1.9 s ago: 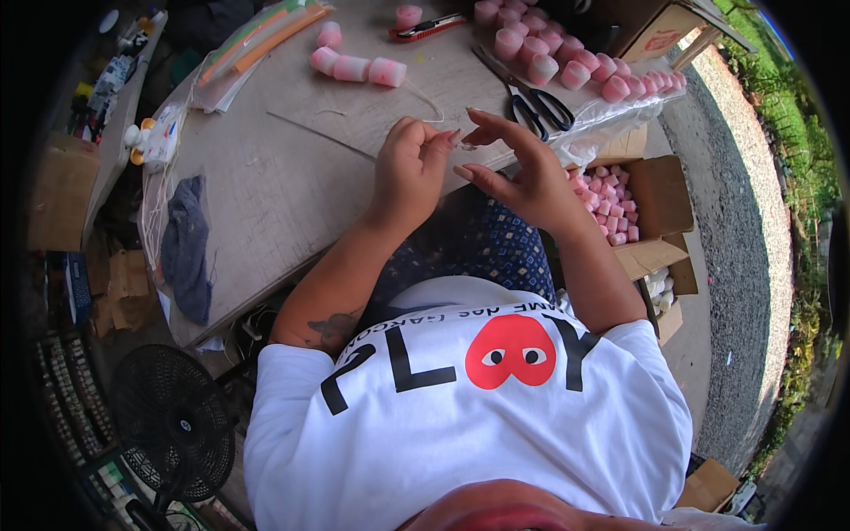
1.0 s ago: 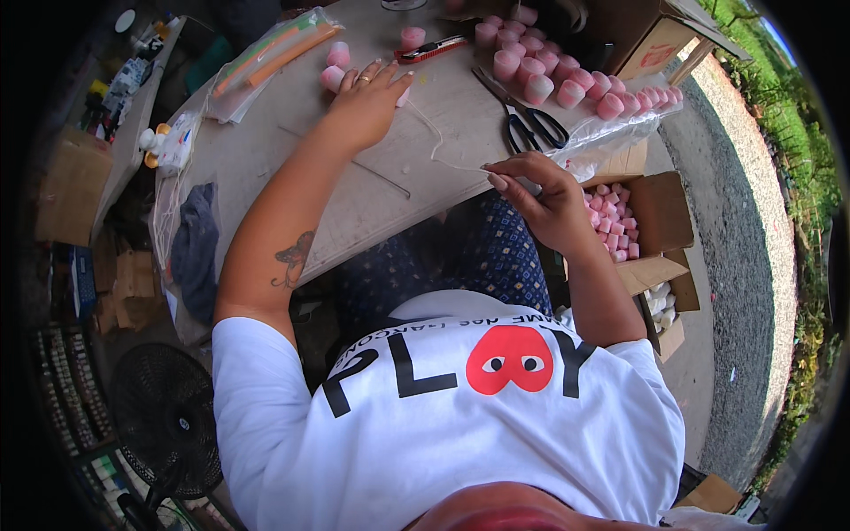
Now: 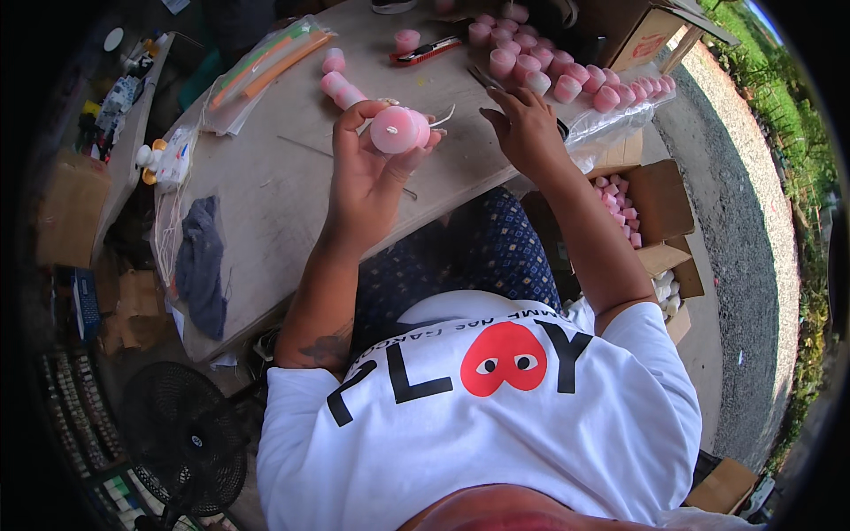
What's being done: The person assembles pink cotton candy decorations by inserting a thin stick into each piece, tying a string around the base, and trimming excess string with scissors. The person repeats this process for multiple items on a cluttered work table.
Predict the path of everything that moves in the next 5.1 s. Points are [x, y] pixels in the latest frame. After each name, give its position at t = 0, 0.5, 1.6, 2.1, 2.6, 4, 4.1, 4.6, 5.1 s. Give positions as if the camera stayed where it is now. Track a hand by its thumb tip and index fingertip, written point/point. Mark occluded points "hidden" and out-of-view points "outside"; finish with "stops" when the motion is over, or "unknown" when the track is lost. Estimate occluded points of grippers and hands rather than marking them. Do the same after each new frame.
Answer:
dark-handled scissors: [494, 88] [530, 126] [569, 132] [514, 113] [537, 141] [519, 117] [518, 115] [526, 119] [526, 119]
small pink candle-like piece: [398, 130] [430, 138] [452, 141] [442, 139] [385, 112] hidden hidden hidden hidden
small pink candle-like piece: [349, 98] [349, 98] [349, 98] [349, 98] [349, 98] [349, 98] [349, 98] [389, 96] [420, 93]
small pink candle-like piece: [333, 85] [333, 85] [333, 85] [333, 85] [333, 85] [333, 85] [333, 85] [368, 79] [393, 75]
thin white string: [445, 117] [462, 129] hidden hidden [446, 141] [440, 133] [442, 133] [490, 188] [474, 177]
left hand: [419, 150]/[396, 103] [447, 157]/[433, 118] [458, 159]/[438, 117] [459, 156]/[438, 118] [389, 113]/[393, 98] [492, 184]/[502, 168] [495, 185]/[499, 175] [490, 202]/[492, 188] [463, 173]/[464, 160]
right hand: [488, 113]/[490, 92] [548, 155]/[548, 126] [503, 174]/[512, 133] [485, 169]/[488, 127] [528, 200]/[508, 171] [537, 136]/[545, 119] [541, 138]/[544, 119] [492, 213]/[477, 180] [485, 202]/[479, 193]

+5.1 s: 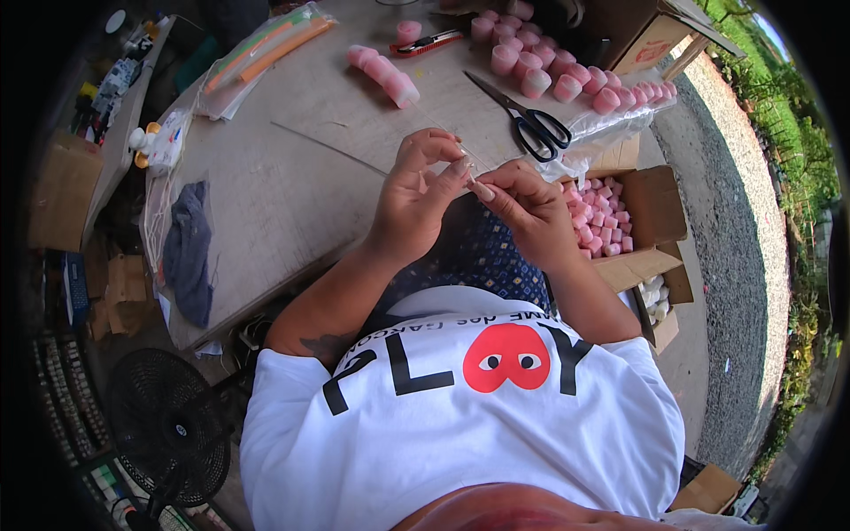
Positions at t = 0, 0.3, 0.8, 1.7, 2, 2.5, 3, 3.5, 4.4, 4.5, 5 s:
thin white string: [469, 173] [471, 164] [485, 172] [503, 165] [502, 164] [472, 173] [481, 173] [485, 182] [483, 172] [483, 172] [480, 159]
left hand: [457, 168]/[459, 155] [445, 164]/[450, 152] [466, 177]/[469, 171] [485, 172]/[489, 169] [486, 174]/[487, 169] [464, 154]/[465, 151] [471, 163]/[468, 166] [481, 174]/[469, 175] [473, 166]/[457, 174] [473, 164]/[454, 173] [459, 156]/[477, 162]
right hand: [478, 198]/[473, 190] [478, 193]/[476, 193] [477, 199]/[479, 183] [501, 190]/[499, 177] [500, 185]/[501, 172] [475, 187]/[473, 173] [490, 183]/[476, 173] [487, 190]/[481, 180] [483, 193]/[482, 179] [486, 192]/[485, 182] [477, 173]/[467, 164]

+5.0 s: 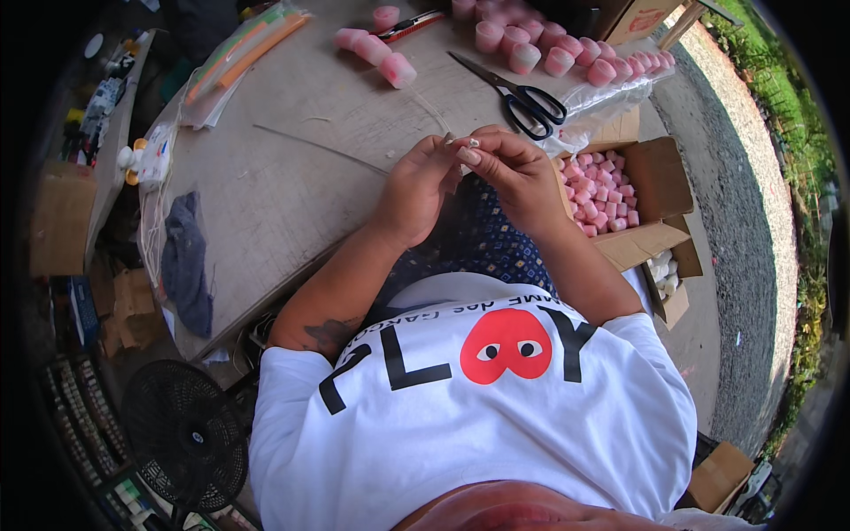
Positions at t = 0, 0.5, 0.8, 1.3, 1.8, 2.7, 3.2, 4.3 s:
left hand: [446, 140]/[466, 145] [462, 163]/[471, 150] [476, 173]/[486, 148] [465, 150]/[465, 147] [457, 144]/[462, 147] [442, 143]/[458, 140] [452, 147]/[455, 139] [456, 154]/[464, 139]
right hand: [466, 157]/[456, 149] [468, 172]/[473, 166] [482, 163]/[485, 156] [477, 170]/[481, 158] [473, 158]/[476, 146] [465, 154]/[457, 156] [479, 148]/[461, 150] [477, 150]/[469, 146]

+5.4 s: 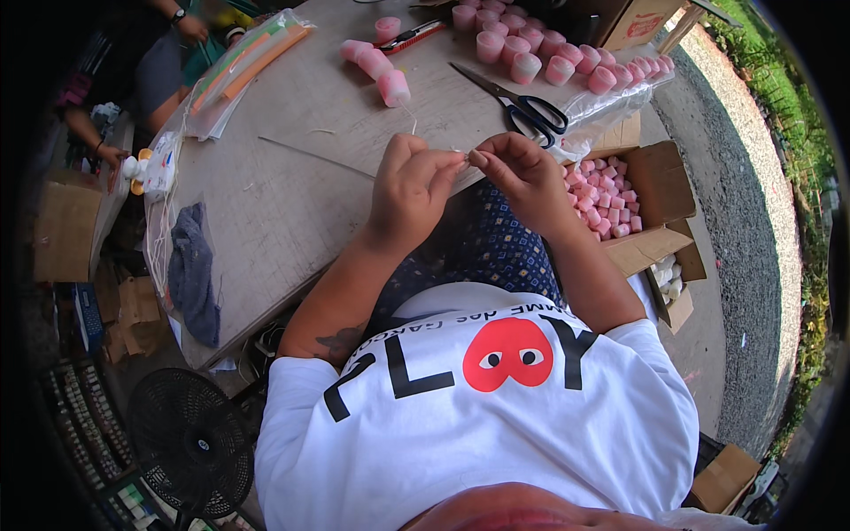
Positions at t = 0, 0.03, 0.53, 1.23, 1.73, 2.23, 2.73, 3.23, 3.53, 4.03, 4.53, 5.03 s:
thin white string: [466, 155] [466, 155] [464, 147] [465, 152] [469, 155] [467, 159] [464, 179] [461, 163] [456, 159] [472, 145] [466, 156] [455, 151]
left hand: [452, 165]/[456, 156] [453, 165]/[456, 156] [454, 158]/[455, 148] [456, 159]/[453, 149] [454, 163]/[462, 153] [454, 164]/[454, 159] [445, 178]/[444, 175] [430, 167]/[426, 162] [442, 163]/[438, 158] [455, 160]/[451, 160] [458, 174]/[459, 164] [457, 176]/[445, 132]
right hand: [474, 161]/[471, 155] [474, 160]/[471, 154] [476, 158]/[466, 147] [479, 159]/[471, 148] [477, 160]/[472, 150] [475, 160]/[471, 154] [480, 192]/[478, 183] [492, 170]/[491, 165] [469, 168]/[468, 153] [491, 133]/[483, 128] [461, 184]/[470, 130] [468, 167]/[463, 153]

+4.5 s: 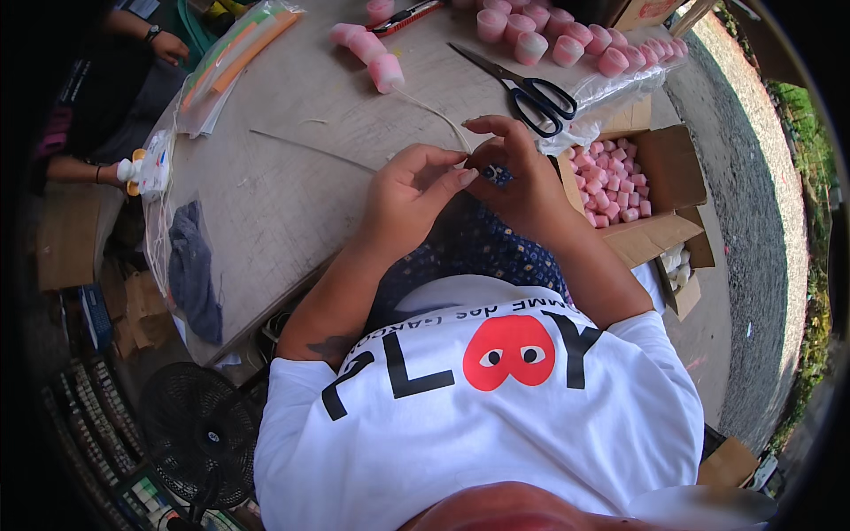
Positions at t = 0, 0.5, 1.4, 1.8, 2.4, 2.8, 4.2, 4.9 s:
left hand: [458, 169]/[459, 158] [457, 172]/[443, 125] [455, 153]/[454, 147] [441, 136]/[456, 132] [446, 137]/[456, 138] [448, 139]/[451, 134] [446, 145]/[453, 135] [444, 145]/[440, 135]
right hand: [462, 180]/[471, 122] [468, 162]/[464, 148] [473, 166]/[468, 160] [468, 157]/[462, 147] [476, 147]/[474, 137] [476, 146]/[473, 138] [478, 152]/[476, 139] [474, 149]/[467, 135]

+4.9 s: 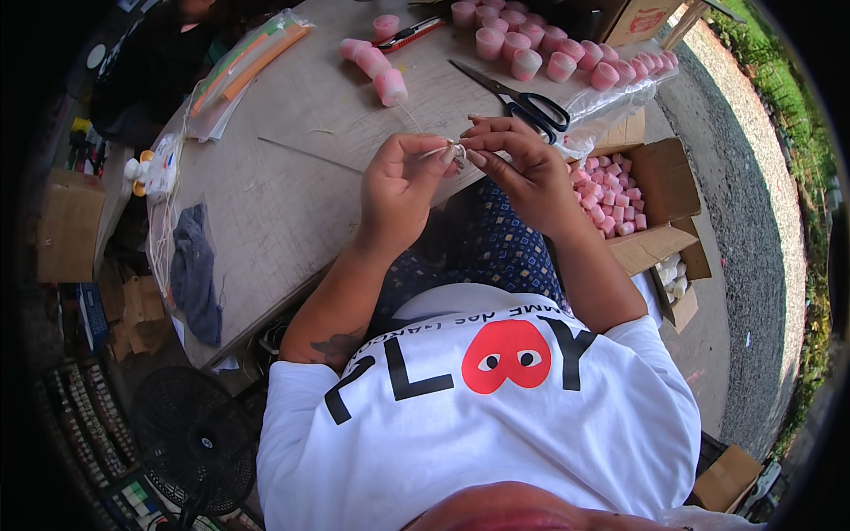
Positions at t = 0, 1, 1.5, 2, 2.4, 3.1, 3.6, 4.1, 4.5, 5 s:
dark-handled scissors: [517, 100] [517, 100] [517, 100] [517, 100] [517, 100] [517, 100] [516, 105] [728, 121] [530, 120] [558, 147]
small pink candle-like piece: [390, 88] [390, 88] [390, 88] [392, 84] [400, 102] [388, 142] [397, 145] [426, 148] [440, 148] [439, 146]
thin white string: [457, 149] [460, 150] [464, 169] [476, 159] [430, 106] [431, 148] [380, 105] stops
left hand: [444, 154]/[440, 145] [442, 156]/[442, 148] [456, 167]/[456, 168] [381, 117]/[415, 81] [396, 119]/[397, 79] [408, 163]/[383, 108] [422, 159]/[404, 125] [443, 161]/[424, 128] [455, 167]/[436, 130] [453, 158]/[432, 125]
right hand: [472, 158]/[465, 145] [475, 162]/[478, 149] [474, 182]/[474, 164] [507, 185]/[509, 182] [489, 139]/[486, 116] [440, 141]/[430, 115] [538, 132]/[542, 117] [605, 142]/[630, 87] [516, 186]/[512, 129] [494, 197]/[502, 148]

